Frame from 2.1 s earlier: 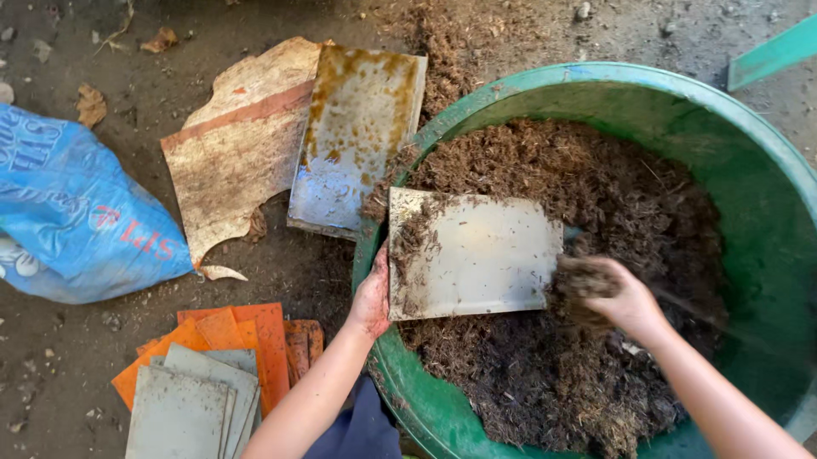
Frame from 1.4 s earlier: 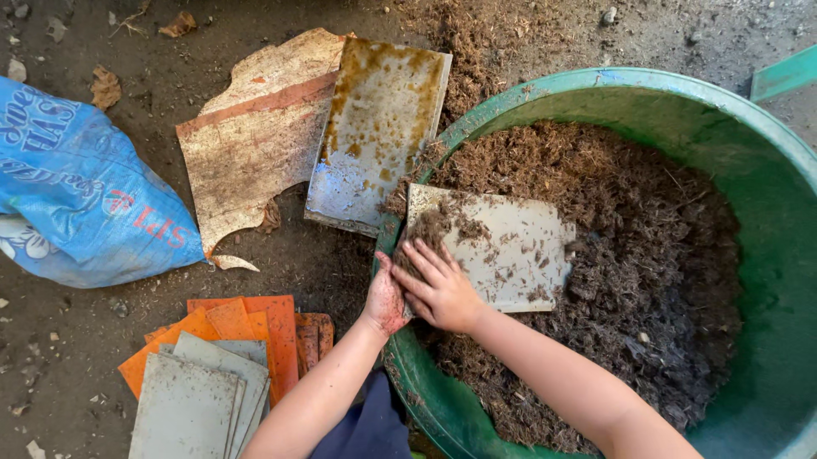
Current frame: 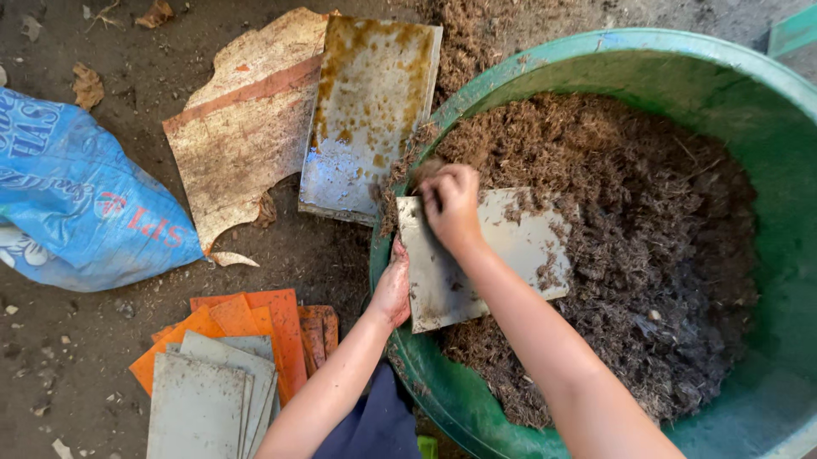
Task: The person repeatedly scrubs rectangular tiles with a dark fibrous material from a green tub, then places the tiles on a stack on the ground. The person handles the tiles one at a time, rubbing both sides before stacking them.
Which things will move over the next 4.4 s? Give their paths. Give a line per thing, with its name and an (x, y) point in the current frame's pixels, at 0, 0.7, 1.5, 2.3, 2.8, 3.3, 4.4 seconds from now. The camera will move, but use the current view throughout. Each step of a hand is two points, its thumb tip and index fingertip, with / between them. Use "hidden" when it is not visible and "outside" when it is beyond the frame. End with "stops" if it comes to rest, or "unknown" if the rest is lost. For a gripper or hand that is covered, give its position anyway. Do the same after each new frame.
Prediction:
pale gray rectangular tile: (483, 256) (481, 255) (479, 254) (476, 251) (484, 236) (602, 178) (660, 269)
handful of dark brown fiber: (433, 180) (527, 197) (508, 263) (436, 274) hidden hidden hidden
left hand: (399, 246)/(406, 235) (398, 244)/(410, 245) (388, 238)/(418, 236) (387, 235)/(409, 235) (424, 211)/(410, 195) (591, 111)/(565, 87) (550, 225)/(505, 133)
right hand: (423, 186)/(431, 184) (517, 192)/(516, 195) (505, 259)/(507, 258) (437, 294)/(438, 278) (576, 250)/(577, 214) (666, 154)/(663, 104) (744, 143)/(723, 160)

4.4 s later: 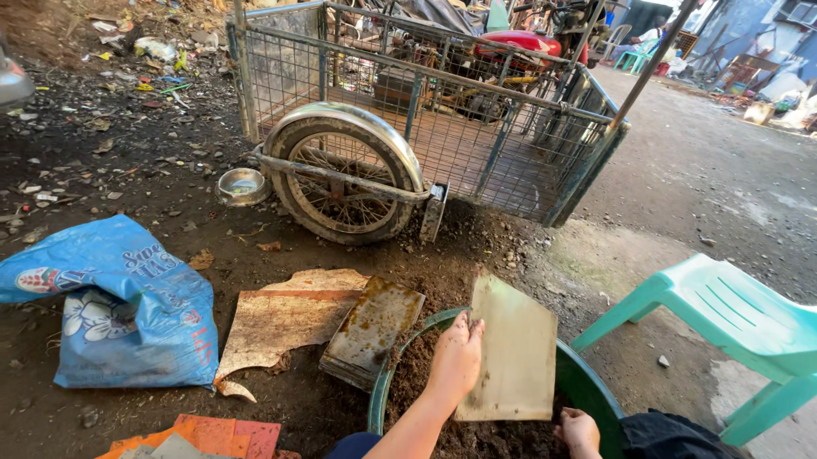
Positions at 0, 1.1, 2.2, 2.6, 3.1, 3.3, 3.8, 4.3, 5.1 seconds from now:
pale gray rectangular tile: (508, 351) (522, 347) (512, 358) (509, 342) (478, 362) (478, 364) (515, 382) (550, 426) (548, 388)
left hand: (480, 322)/(467, 311) (483, 322)/(475, 313) (478, 328)/(468, 325) (455, 307)/(462, 317) (419, 301)/(410, 302) (428, 304)/(423, 303) (436, 318)/(431, 303) (542, 398)/(551, 387) (496, 355)/(497, 352)
right hand: (560, 392)/(558, 407) (577, 380)/(569, 381) (504, 413)/(498, 363) (559, 396)/(548, 362) (624, 417)/(619, 399) (586, 412)/(586, 411) (583, 381)/(583, 373) (554, 416)/(551, 403) (606, 416)/(603, 396)

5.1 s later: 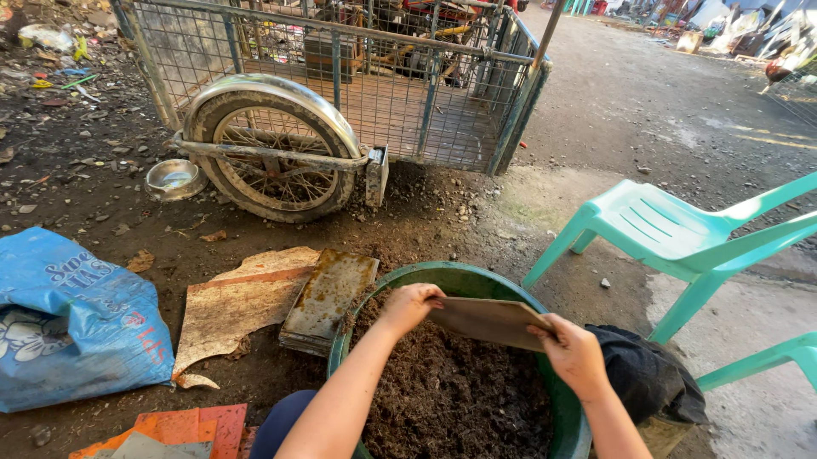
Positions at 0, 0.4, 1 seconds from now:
pale gray rectangular tile: (490, 321) (512, 320) (504, 288)
left hand: (442, 301)/(442, 298) (390, 279)/(391, 283) (413, 275)/(414, 278)
right hand: (541, 336)/(537, 319) (594, 336)/(597, 318) (578, 319)/(583, 307)

